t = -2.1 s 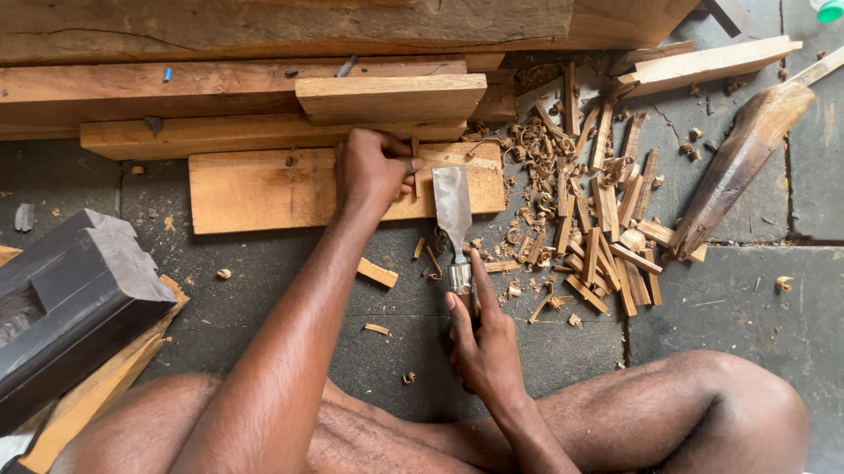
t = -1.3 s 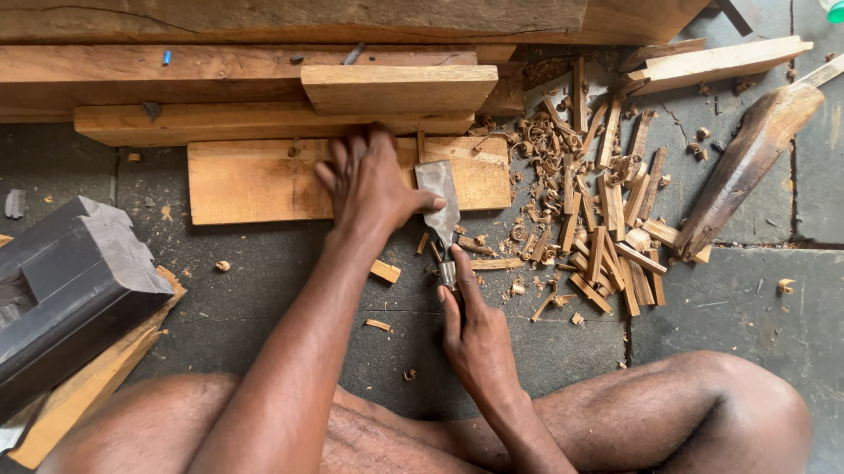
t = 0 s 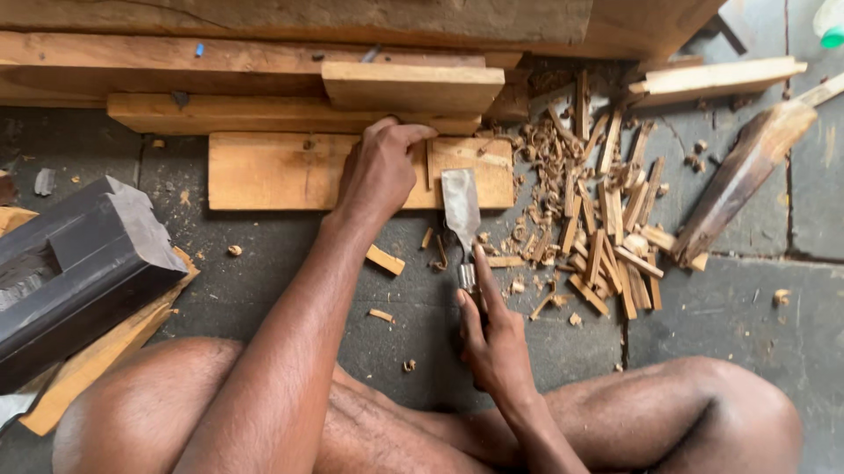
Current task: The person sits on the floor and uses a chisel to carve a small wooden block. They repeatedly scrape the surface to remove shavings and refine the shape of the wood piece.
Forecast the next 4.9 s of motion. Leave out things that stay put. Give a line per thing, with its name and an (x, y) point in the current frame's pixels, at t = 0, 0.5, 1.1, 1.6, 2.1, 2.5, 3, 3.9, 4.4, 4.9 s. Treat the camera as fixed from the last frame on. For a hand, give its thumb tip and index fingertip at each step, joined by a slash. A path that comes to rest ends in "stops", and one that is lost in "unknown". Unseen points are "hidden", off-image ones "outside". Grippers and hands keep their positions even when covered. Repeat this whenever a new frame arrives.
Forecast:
wide chisel with wooden handle: (468, 273) (476, 265) (473, 260) (449, 247) (439, 237) (444, 226) (513, 267) (472, 271) (462, 276) (449, 264)
small thin wooden strip: (430, 162) (422, 150) (421, 145) (421, 145) (421, 145) (427, 158) (433, 172) (421, 156) stops
left hand: (400, 156)/(428, 135) (418, 157)/(415, 154) (384, 146)/(386, 141) (407, 144)/(397, 146) (436, 188)/(397, 180) (418, 147)/(394, 142) (420, 167)/(416, 148) (419, 160)/(413, 163) (425, 166)/(416, 155) (446, 201)/(381, 141)
right hand: (459, 289)/(481, 236) (466, 293)/(488, 245) (461, 291)/(482, 244) (441, 277)/(458, 229) (436, 263)/(451, 217) (440, 243)/(462, 202) (503, 292)/(520, 251) (465, 301)/(481, 249) (459, 304)/(471, 255) (449, 291)/(463, 247)

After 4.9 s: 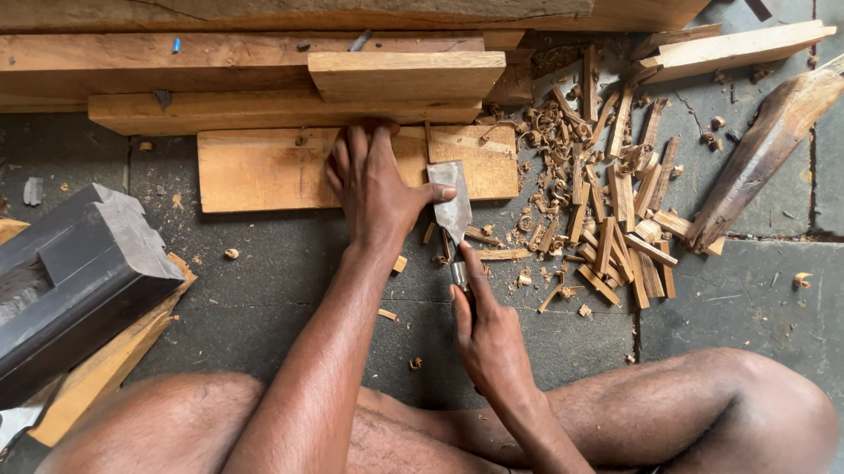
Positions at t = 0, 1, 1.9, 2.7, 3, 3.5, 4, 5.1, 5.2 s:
wide chisel with wooden handle: (458, 270) (496, 277) stops
small thin wooden strip: (429, 147) (422, 126) hidden hidden hidden hidden hidden hidden hidden
small thin wooden strip: hidden hidden hidden (558, 210) (570, 206) (558, 202) (531, 232) (503, 243) (501, 244)
left hand: (454, 194)/(383, 129) (440, 140)/(426, 128) (444, 266)/(429, 211) (459, 233)/(447, 196) (455, 234)/(440, 197) (501, 243)/(485, 210) (530, 235)/(535, 213) (512, 203)/(487, 226) (511, 206)/(483, 217)
right hand: (457, 293)/(472, 245) (487, 292)/(512, 238) (504, 265)/(517, 233) (589, 233)/(594, 224) (569, 222)/(582, 223) (561, 227)/(569, 224) (526, 255)/(566, 236) (522, 262)/(497, 250) (521, 262)/(493, 251)

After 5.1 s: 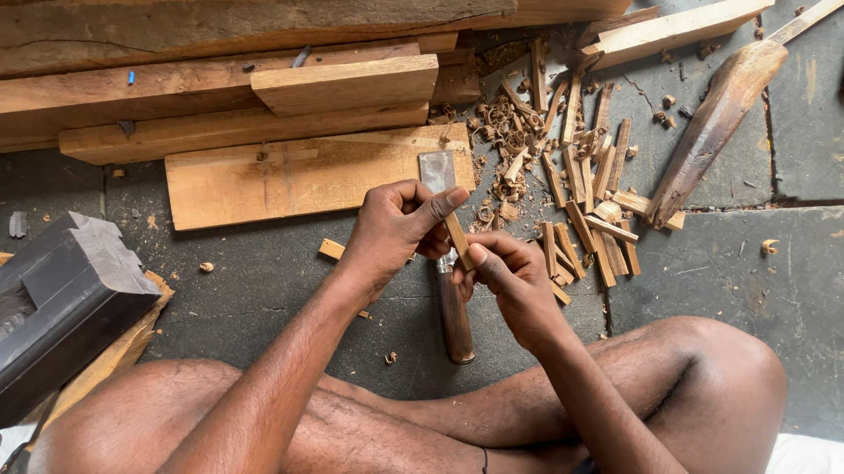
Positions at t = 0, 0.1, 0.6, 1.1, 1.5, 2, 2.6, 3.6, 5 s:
wide chisel with wooden handle: (446, 259) (446, 259) (446, 259) (446, 259) (446, 259) (441, 260) (436, 276) (409, 286) (451, 255)
small thin wooden strip: (456, 234) (456, 236) (454, 236) (461, 218) (420, 184) (371, 160) (380, 154) (389, 148) (390, 149)
left hand: (457, 197)/(442, 221) (457, 200)/(439, 213) (451, 195)/(445, 203) (469, 238)/(460, 219) (430, 192)/(421, 164) (373, 162)/(360, 154) (386, 160)/(372, 150) (402, 159)/(388, 167) (352, 195)/(390, 150)
right hand: (478, 251)/(458, 243) (478, 252)/(455, 244) (475, 255)/(455, 243) (465, 259)/(460, 257) (466, 257)/(473, 246) (433, 314)/(467, 244) (449, 325)/(467, 278) (423, 323)/(450, 265) (460, 288)/(493, 226)

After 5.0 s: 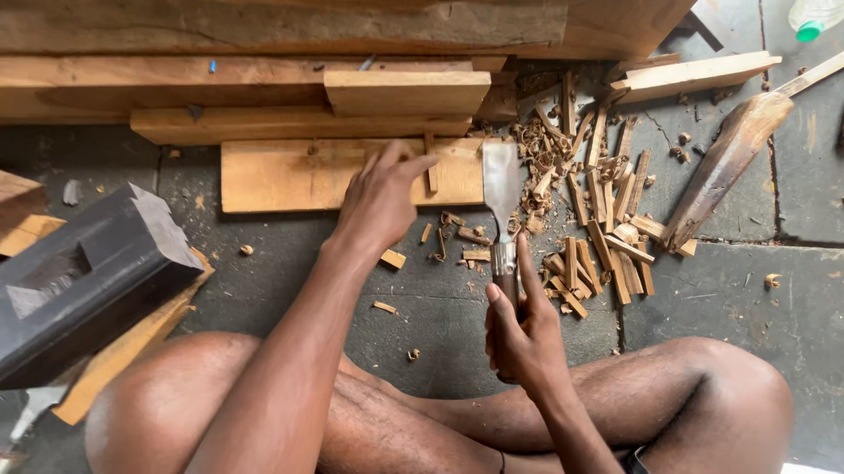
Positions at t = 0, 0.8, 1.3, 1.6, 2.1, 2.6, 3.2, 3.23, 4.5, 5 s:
wide chisel with wooden handle: (504, 258) (463, 285) (455, 265) (447, 234) (501, 254) (473, 284) (459, 279) (460, 273) (497, 280) (492, 268)
left hand: (390, 197)/(431, 159) (436, 203)/(431, 165) (464, 215)/(377, 145) (456, 161)/(362, 133) (432, 174)/(409, 161) (441, 163)/(421, 159) (454, 193)/(414, 157) (458, 205)/(411, 159) (455, 162)/(419, 127) (429, 165)/(423, 170)
right hand: (492, 294)/(525, 238) (459, 318)/(481, 263) (452, 292)/(475, 242) (441, 259)/(466, 216) (494, 287)/(519, 237) (468, 317)/(488, 261) (456, 305)/(478, 256) (456, 303)/(478, 255) (488, 305)/(511, 259) (484, 296)/(508, 250)

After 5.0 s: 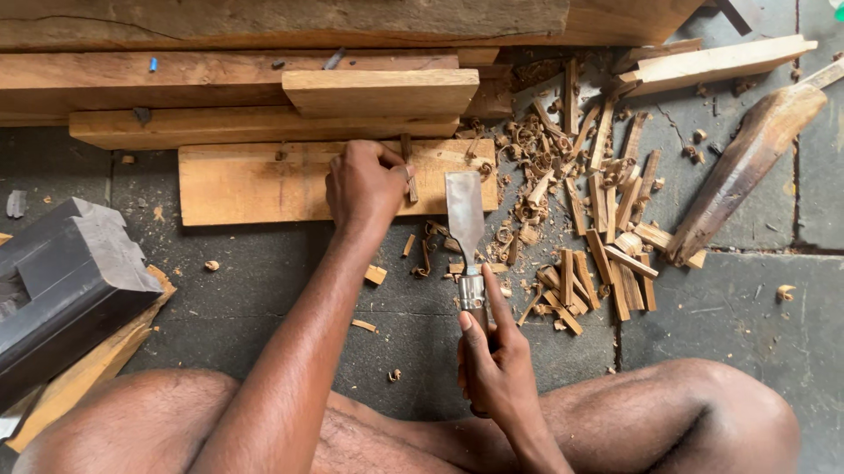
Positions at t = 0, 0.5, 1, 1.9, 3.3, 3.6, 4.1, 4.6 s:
wide chisel with wooden handle: (471, 290) (450, 307) (449, 306) (428, 253) (472, 315) (449, 307) (446, 306) (438, 284)
left hand: (407, 172)/(400, 177) (408, 172)/(398, 174) (426, 200)/(381, 149) (426, 179)/(343, 125) (411, 177)/(401, 170) (411, 178)/(398, 171) (428, 222)/(378, 156) (437, 214)/(341, 145)
right hand: (463, 318)/(490, 266) (443, 338)/(465, 278) (444, 332)/(462, 278) (423, 278)/(445, 230) (461, 345)/(489, 287) (443, 340)/(462, 276) (443, 338)/(460, 284) (434, 309)/(450, 256)

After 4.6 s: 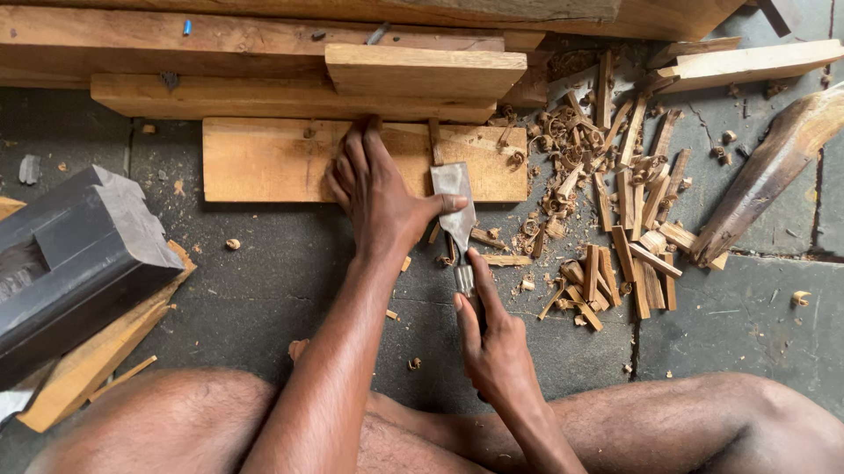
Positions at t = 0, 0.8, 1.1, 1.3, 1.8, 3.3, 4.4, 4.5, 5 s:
wide chisel with wooden handle: (464, 276) (507, 274) (552, 284) (580, 272) (582, 272) (594, 269) (541, 270) (537, 270) (527, 268)
small thin wooden strip: (435, 146) (435, 146) (435, 146) (466, 143) (526, 137) hidden (459, 171) (460, 171) (446, 165)
left hand: (465, 205)/(370, 127) (413, 166)/(430, 130) (485, 155)/(510, 146) (514, 115)/(519, 121) (484, 113)/(502, 107) (539, 179)/(558, 166) (465, 192)/(456, 171) (463, 188)/(455, 166) (437, 171)/(434, 139)
right hand: (460, 302)/(477, 249) (501, 307)/(523, 250) (544, 308)/(571, 260) (568, 292)/(600, 249) (571, 290)/(601, 246) (583, 290)/(614, 251) (530, 291)/(563, 247) (527, 294)/(558, 250) (516, 292)/(547, 246)

